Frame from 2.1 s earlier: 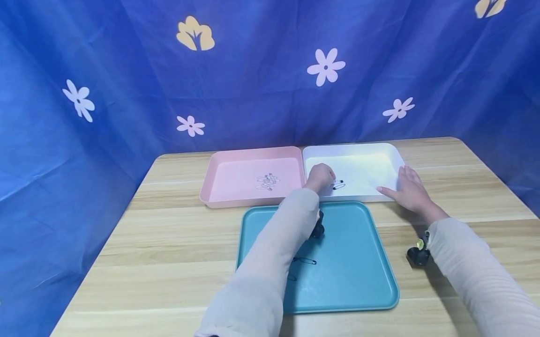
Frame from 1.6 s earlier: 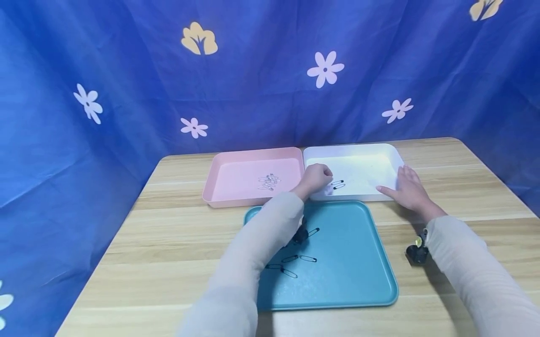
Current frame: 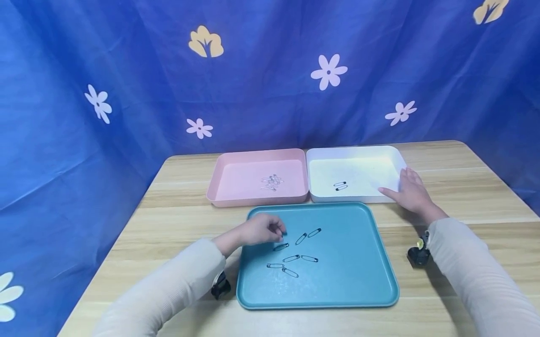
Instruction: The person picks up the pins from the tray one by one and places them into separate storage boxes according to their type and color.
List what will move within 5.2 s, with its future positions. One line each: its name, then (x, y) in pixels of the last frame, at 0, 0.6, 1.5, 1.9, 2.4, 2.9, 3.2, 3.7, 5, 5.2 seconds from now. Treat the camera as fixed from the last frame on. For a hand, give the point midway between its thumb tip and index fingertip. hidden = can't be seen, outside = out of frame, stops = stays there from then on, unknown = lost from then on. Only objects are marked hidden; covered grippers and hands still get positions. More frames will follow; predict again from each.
black safety pin: (281, 247) (284, 248) (302, 217) (319, 193) (333, 182) (339, 178) (340, 177) (338, 181) stops
left hand: (269, 238) (267, 250) (282, 218) (301, 197) (317, 185) (320, 180) (323, 180) (321, 180) (316, 183) (312, 188)

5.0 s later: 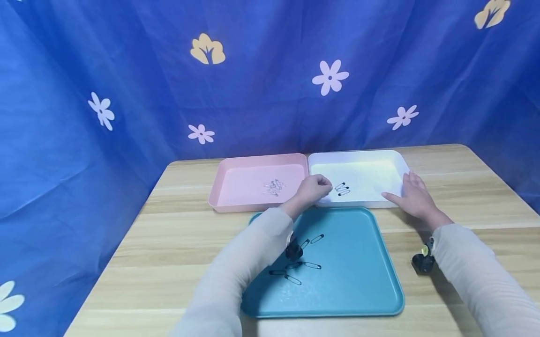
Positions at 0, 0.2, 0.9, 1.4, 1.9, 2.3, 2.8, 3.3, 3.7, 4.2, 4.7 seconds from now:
black safety pin: (305, 244) (305, 244) (305, 244) (305, 244) (306, 243) (308, 245) (312, 229) (327, 201) (333, 189) (339, 185) (344, 185)
left hand: (318, 188) (314, 193) (300, 214) (291, 233) (288, 247) (288, 248) (294, 233) (308, 206) (316, 193) (323, 188) (327, 187)

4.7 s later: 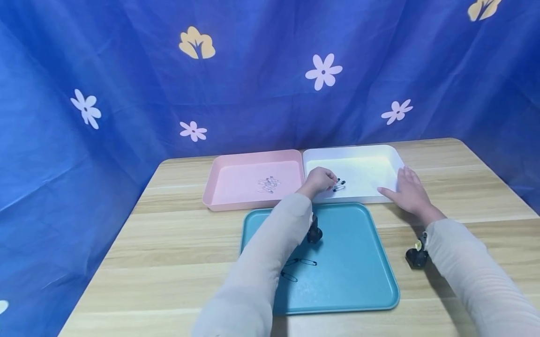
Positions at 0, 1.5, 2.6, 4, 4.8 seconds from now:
black safety pin: (313, 237) (313, 237) (314, 236) (333, 205) (339, 179)
left hand: (322, 184) (320, 190) (299, 234) (314, 213) (321, 185)

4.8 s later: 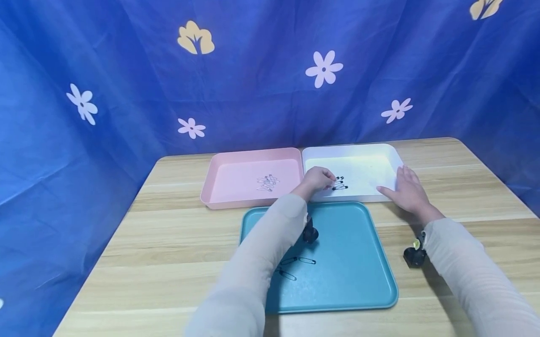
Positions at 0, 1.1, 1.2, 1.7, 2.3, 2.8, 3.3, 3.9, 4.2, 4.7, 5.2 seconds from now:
black safety pin: (272, 269) (272, 269) (272, 269) (272, 269) (272, 269) (272, 269) (272, 269) (274, 269) (275, 274) (274, 245) (287, 208)
left hand: (320, 184) (324, 182) (323, 181) (318, 185) (297, 206) (274, 242) (262, 263) (259, 275) (257, 274) (257, 245) (270, 210)

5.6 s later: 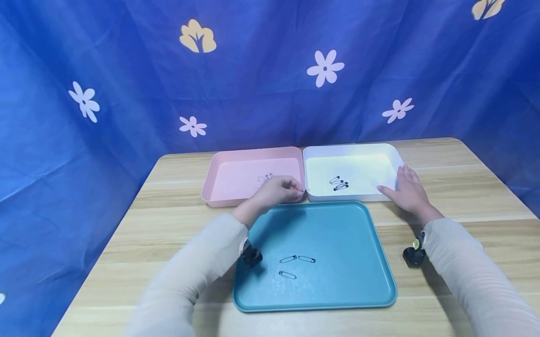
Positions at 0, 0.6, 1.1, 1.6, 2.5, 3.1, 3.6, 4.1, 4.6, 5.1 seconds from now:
black safety pin: (306, 190) (327, 174) (334, 171) (334, 174) (333, 176) stops
left hand: (289, 193) (312, 176) (318, 172) (318, 173) (316, 169) (320, 177) (305, 195) (286, 232) (275, 252) (272, 265)

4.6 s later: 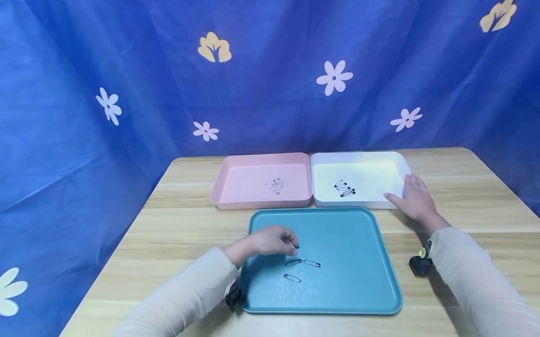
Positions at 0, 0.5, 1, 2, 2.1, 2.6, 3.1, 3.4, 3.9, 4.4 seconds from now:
black safety pin: (293, 262) (296, 262) (299, 267) (319, 227) (324, 225) (340, 200) (347, 188) stops
left hand: (282, 253) (279, 266) (278, 269) (299, 229) (304, 226) (321, 203) (328, 188) (331, 185) stops

